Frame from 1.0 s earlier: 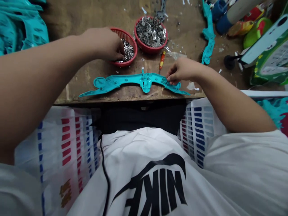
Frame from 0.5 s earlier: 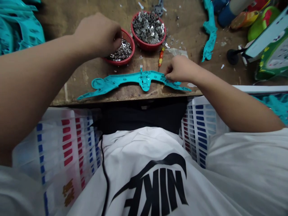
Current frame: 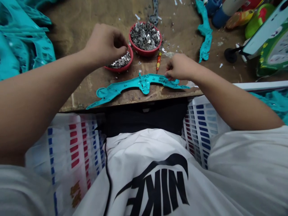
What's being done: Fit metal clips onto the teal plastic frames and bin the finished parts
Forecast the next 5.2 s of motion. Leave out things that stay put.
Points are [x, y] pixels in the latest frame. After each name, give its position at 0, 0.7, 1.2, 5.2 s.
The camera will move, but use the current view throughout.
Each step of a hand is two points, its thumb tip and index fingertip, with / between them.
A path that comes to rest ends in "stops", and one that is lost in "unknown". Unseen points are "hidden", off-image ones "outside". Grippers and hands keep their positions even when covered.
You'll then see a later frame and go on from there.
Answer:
left hand: [124, 50]/[129, 49] [128, 55]/[128, 50] [147, 58]/[140, 47] [139, 86]/[140, 85]
right hand: [159, 78]/[162, 77] [157, 81]/[160, 79] [149, 66]/[145, 63] [149, 88]/[146, 79]

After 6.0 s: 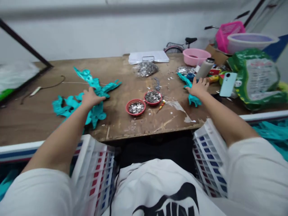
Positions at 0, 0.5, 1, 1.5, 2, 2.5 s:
teal plastic frame: [192, 93] [186, 87] stops
teal plastic frame: [92, 87] [137, 109] [148, 119] [145, 121] stops
right hand: [177, 83]/[182, 79] [155, 114]/[149, 107] unknown

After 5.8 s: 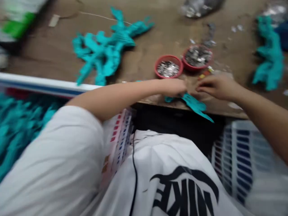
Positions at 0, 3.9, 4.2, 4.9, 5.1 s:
teal plastic frame: [180, 96] outside outside stops
teal plastic frame: hidden [112, 49] [99, 39] [192, 23] [172, 76]
left hand: [178, 95]/[182, 100] [134, 50]/[119, 50] [118, 28]/[108, 27] [189, 42]/[178, 0] [191, 104]/[199, 95]
right hand: [193, 88]/[193, 91] outside [234, 50]/[236, 39] [191, 63]/[190, 65] [193, 93]/[197, 91]

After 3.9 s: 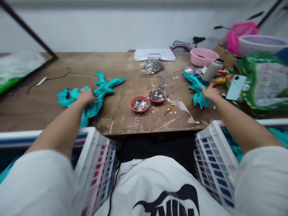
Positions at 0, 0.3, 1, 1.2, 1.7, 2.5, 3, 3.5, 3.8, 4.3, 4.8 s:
teal plastic frame: [92, 99] [82, 95] [140, 85] [139, 110] [161, 106] [150, 117] [150, 116] [149, 117] [149, 117] [148, 117] [150, 120]
left hand: [111, 97]/[98, 97] [97, 86]/[89, 86] [137, 96]/[127, 82] [156, 126]/[158, 119] [151, 111]/[150, 108] [147, 115]/[144, 111] [141, 106]/[143, 107] unknown
right hand: [195, 82]/[199, 81] [171, 90]/[171, 84] [148, 101]/[148, 102] [157, 118]/[160, 116] [159, 125]/[158, 126] [158, 93]/[159, 92] [161, 99]/[161, 99] [160, 113]/[161, 111] [160, 113]/[159, 111] [147, 108]/[147, 105] [160, 114]/[160, 113]

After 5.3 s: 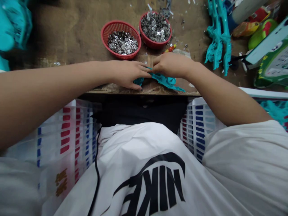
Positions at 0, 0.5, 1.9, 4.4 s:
teal plastic frame: [140, 77] [143, 75] hidden [226, 24]
left hand: [146, 89]/[151, 79] [143, 84]/[150, 76] unknown
right hand: [151, 75]/[153, 75] [171, 53]/[171, 57] [159, 69]/[157, 68] [160, 44]/[158, 45]

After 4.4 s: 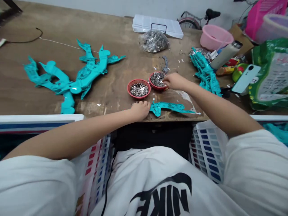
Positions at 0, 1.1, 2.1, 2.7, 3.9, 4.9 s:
teal plastic frame: [156, 109] [158, 109] [148, 106] [147, 107] [150, 106] [147, 106]
right hand: [162, 87]/[161, 88] [159, 85]/[159, 84] [159, 105]/[159, 103] [157, 103]/[158, 103] [156, 108]/[157, 107] [159, 95]/[164, 95]

